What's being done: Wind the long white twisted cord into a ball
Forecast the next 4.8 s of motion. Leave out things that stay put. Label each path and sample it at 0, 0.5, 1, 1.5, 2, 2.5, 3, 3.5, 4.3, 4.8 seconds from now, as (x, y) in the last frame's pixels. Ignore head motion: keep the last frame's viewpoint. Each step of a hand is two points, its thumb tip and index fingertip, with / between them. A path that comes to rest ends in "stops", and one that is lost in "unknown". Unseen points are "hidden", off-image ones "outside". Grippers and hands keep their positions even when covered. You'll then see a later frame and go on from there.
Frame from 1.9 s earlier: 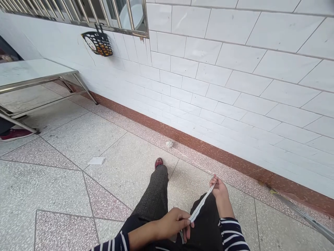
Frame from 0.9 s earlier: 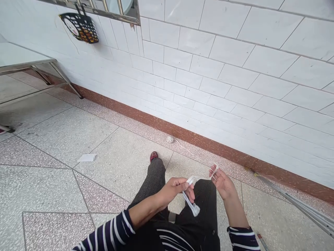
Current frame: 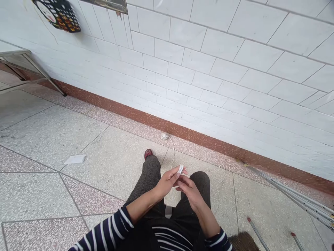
white twisted cord: (181, 171) (177, 181) (183, 179) (185, 178) (187, 180) (181, 183) (185, 183) (185, 181) (181, 185) (184, 180)
left hand: (182, 172)/(187, 168) (178, 157)/(180, 154) (184, 175)/(187, 173) (183, 172)/(185, 176) (187, 192)/(183, 200) (185, 168)/(178, 174) (182, 184)/(186, 177) (183, 197)/(180, 203) (179, 179)/(183, 175) (181, 193)/(178, 200)
right hand: (177, 181)/(174, 177) (176, 184)/(173, 185) (182, 177)/(179, 174) (185, 182)/(180, 175) (189, 173)/(189, 166) (182, 194)/(176, 185) (185, 183)/(180, 180) (191, 173)/(191, 165) (182, 191)/(176, 183) (180, 193)/(184, 170)

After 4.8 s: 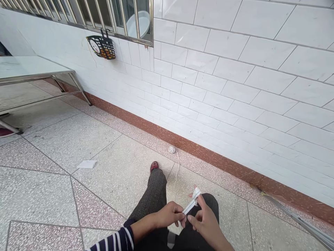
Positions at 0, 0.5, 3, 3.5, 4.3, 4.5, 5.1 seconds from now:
white twisted cord: (193, 201) (187, 218) (183, 212) (206, 196) (198, 196) (199, 194) (203, 188)
left hand: (189, 217)/(184, 225) (186, 206)/(184, 209) (185, 211)/(182, 211) (186, 217)/(184, 222) (190, 204)/(186, 211) (189, 205)/(185, 210) (191, 207)/(184, 212)
right hand: (188, 216)/(193, 189) (189, 236)/(178, 213) unknown

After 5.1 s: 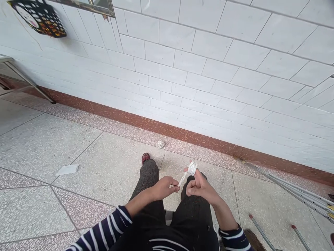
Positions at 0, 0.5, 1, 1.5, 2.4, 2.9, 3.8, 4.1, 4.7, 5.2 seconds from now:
white twisted cord: (192, 169) (187, 188) (191, 168) (188, 184) (188, 179) (188, 177) (186, 175) (182, 190) (186, 198) (178, 204)
left hand: (181, 188)/(176, 194) (182, 175)/(180, 179) (181, 191)/(179, 197) (182, 176)/(181, 181) (185, 177)/(186, 173) (183, 180)/(184, 178) (182, 185)/(179, 192) (182, 180)/(181, 185) (182, 184)/(181, 189) (178, 194)/(176, 198)
right hand: (187, 191)/(189, 162) (189, 211)/(181, 188) (187, 189)/(186, 168) (184, 199)/(182, 185) (188, 179)/(187, 181) (191, 177)/(191, 172) (187, 175)/(188, 173) (184, 189)/(183, 185) (187, 197)/(189, 196) (181, 204)/(184, 203)

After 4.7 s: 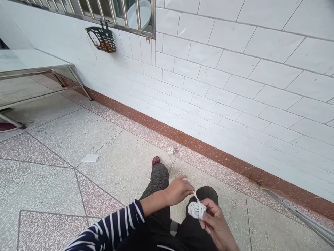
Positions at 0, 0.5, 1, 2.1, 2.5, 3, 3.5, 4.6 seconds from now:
white twisted cord: (197, 210) (188, 214) (200, 205) (195, 199) (192, 202) (192, 203) (196, 195) (225, 188)
left hand: (194, 194)/(192, 199) (189, 203)/(186, 208) (194, 214)/(192, 217) (193, 187)/(194, 193) (192, 197)/(192, 204) (189, 201)/(188, 206) (185, 208)/(183, 212) (197, 197)/(195, 200)
right hand: (200, 208)/(200, 208) (192, 215)/(194, 215) (201, 205)/(204, 207) (198, 203)/(200, 204) (194, 205)/(195, 192) (194, 205)/(195, 201) (197, 197)/(199, 195) (223, 192)/(228, 190)

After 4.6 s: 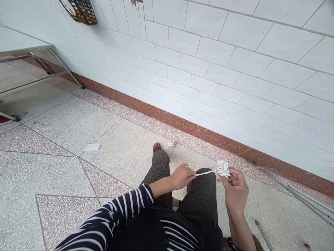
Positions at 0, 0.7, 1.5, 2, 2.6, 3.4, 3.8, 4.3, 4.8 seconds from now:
white twisted cord: (222, 169) (191, 196) (207, 182) (214, 185) (213, 165) (197, 179) (198, 177) (213, 163) (194, 185)
left hand: (195, 178)/(194, 181) (195, 180)/(193, 184) (196, 190)/(193, 194) (199, 189)/(195, 192) (195, 178)/(192, 180) (191, 177)/(188, 181) (190, 179)/(189, 183) (191, 181)/(187, 186) (191, 174)/(190, 180)
right hand: (220, 173)/(226, 171) (194, 201)/(194, 196) (207, 188)/(210, 184) (214, 190)/(217, 186) (213, 170)/(214, 167) (197, 181)/(199, 178) (200, 179)/(200, 179) (213, 167)/(214, 165) (194, 185)/(194, 184)

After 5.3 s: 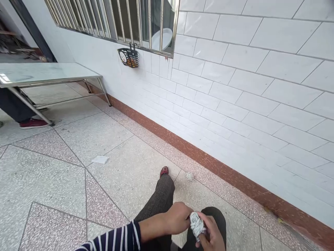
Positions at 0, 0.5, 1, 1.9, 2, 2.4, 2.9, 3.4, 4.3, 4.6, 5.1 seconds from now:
white twisted cord: (197, 224) (199, 229) (204, 223) (220, 205) (211, 212) (214, 221) (196, 237) (201, 233) (222, 216) (203, 241) (217, 213)
left hand: (189, 222)/(190, 227) (189, 225)/(193, 228) (195, 213)/(197, 218) (192, 220)/(195, 229) unknown
right hand: (199, 230)/(197, 214) (200, 241)/(197, 219) (204, 232)/(203, 217) (218, 206)/(218, 200) (210, 215)/(208, 207) (213, 226)/(217, 219) (198, 243)/(200, 231) (201, 235)/(205, 227) (221, 222)/(226, 219) (206, 250)/(208, 241) (217, 218)/(220, 215)

